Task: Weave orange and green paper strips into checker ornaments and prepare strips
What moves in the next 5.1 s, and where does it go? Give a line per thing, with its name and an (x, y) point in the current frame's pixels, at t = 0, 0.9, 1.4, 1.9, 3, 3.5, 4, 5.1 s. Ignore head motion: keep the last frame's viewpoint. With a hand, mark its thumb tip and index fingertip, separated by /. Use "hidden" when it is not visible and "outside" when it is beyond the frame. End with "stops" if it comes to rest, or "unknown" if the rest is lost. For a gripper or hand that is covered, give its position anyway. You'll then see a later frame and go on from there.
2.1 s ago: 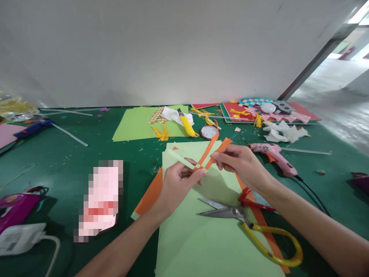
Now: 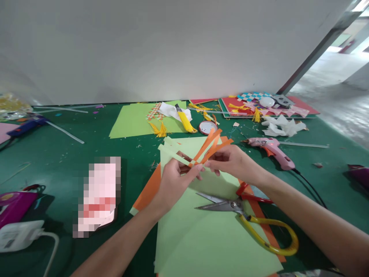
orange and green woven paper checker piece: (197, 162) (201, 160) (205, 171) (198, 164) (195, 160) (198, 165) stops
scissors with red and yellow handles: (242, 209) (242, 209) (242, 209) (242, 208) (268, 205) (249, 193) (245, 190) (244, 190)
left hand: (202, 165)/(199, 168) (200, 162)/(195, 157) (209, 171)/(202, 181) (206, 167)/(201, 169) (202, 165)/(197, 163) (206, 169)/(195, 165) (207, 171)/(191, 164) (208, 171)/(197, 163)
right hand: (204, 164)/(208, 169) (216, 142)/(207, 156) (210, 167)/(215, 172) (258, 212)/(245, 193) (267, 216)/(264, 202) (245, 205)/(246, 194) (242, 203)/(243, 193) (241, 203)/(249, 197)

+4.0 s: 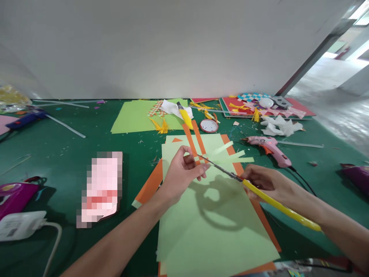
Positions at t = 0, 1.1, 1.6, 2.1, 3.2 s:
orange and green woven paper checker piece: (200, 159) (200, 159) (198, 156) (196, 153) (215, 172)
scissors with red and yellow handles: (246, 182) (245, 182) (253, 175) (263, 167) (249, 149)
left hand: (209, 165)/(193, 158) (210, 164)/(199, 157) (208, 162)/(197, 157) (204, 156)/(202, 159) (212, 167)/(215, 178)

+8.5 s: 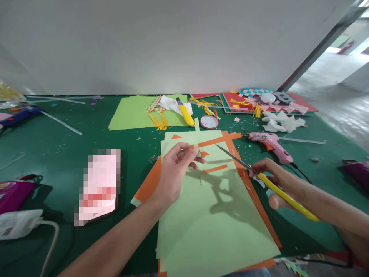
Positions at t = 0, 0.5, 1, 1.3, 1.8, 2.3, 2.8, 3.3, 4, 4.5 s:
orange and green woven paper checker piece: (195, 149) (210, 166) (208, 167) (209, 168) (209, 168) (210, 168) (210, 169) (210, 169) (213, 169) (209, 165)
scissors with red and yellow handles: hidden (252, 171) (253, 174) (249, 174) (248, 173) (247, 174) (247, 174) (246, 174) (254, 163) (259, 154)
left hand: (200, 149)/(194, 152) (214, 163)/(208, 162) (210, 159)/(205, 169) (210, 161)/(206, 169) (210, 160)/(204, 171) (210, 161)/(204, 171) (211, 161)/(205, 169) (211, 161)/(204, 170) (215, 164)/(208, 171) (215, 168)/(212, 164)

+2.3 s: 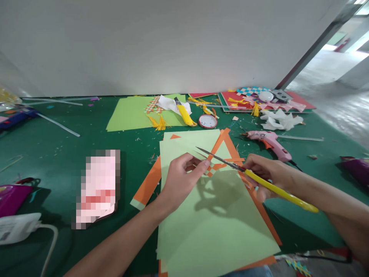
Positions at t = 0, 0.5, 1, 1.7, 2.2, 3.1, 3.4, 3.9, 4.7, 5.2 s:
orange and green woven paper checker piece: (209, 168) (209, 168) (209, 168) (212, 169) (208, 164) (205, 160) stops
scissors with red and yellow handles: (246, 172) (246, 173) (245, 173) (252, 162) (258, 152) (278, 176) (267, 173) (252, 170) stops
left hand: (209, 160)/(203, 170) (210, 160)/(205, 169) (209, 160)/(203, 170) (214, 163)/(207, 170) (214, 167)/(211, 163) (209, 160)/(206, 156) (208, 159)/(202, 148) stops

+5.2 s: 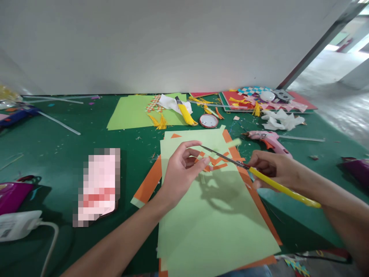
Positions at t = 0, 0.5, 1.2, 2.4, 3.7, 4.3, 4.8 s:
orange and green woven paper checker piece: (205, 158) (197, 151) (185, 161) hidden hidden hidden hidden
scissors with red and yellow handles: (251, 169) (262, 177) (244, 205) stops
bunch of orange and green paper strip offcuts: (220, 162) (220, 162) (220, 162) hidden (199, 186) (198, 180) (204, 160)
left hand: (208, 158)/(202, 146) (198, 148)/(192, 141) (182, 154)/(186, 149) (190, 151)/(195, 139) (188, 142)/(190, 137) (190, 145)/(192, 138) (186, 136)/(198, 138)
right hand: (247, 184)/(251, 174) (262, 196)/(256, 174) (239, 164)/(228, 164) unknown

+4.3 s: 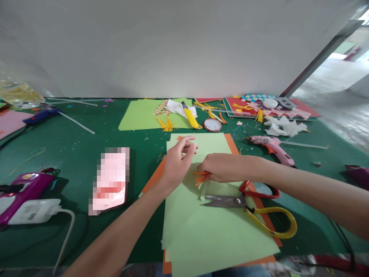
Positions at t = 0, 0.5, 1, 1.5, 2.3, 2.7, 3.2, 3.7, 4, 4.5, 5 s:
bunch of orange and green paper strip offcuts: (202, 177) (208, 157) (194, 166) (193, 159) (195, 159) (197, 161) (202, 164) stops
left hand: (195, 145)/(197, 140) (192, 137)/(203, 140) (207, 148)/(204, 160) (202, 151)/(203, 156) (205, 151)/(204, 159) (206, 154)/(206, 161) (211, 158)/(210, 168) stops
right hand: (210, 174)/(213, 179) (212, 166)/(218, 161) (201, 157)/(200, 156) unknown

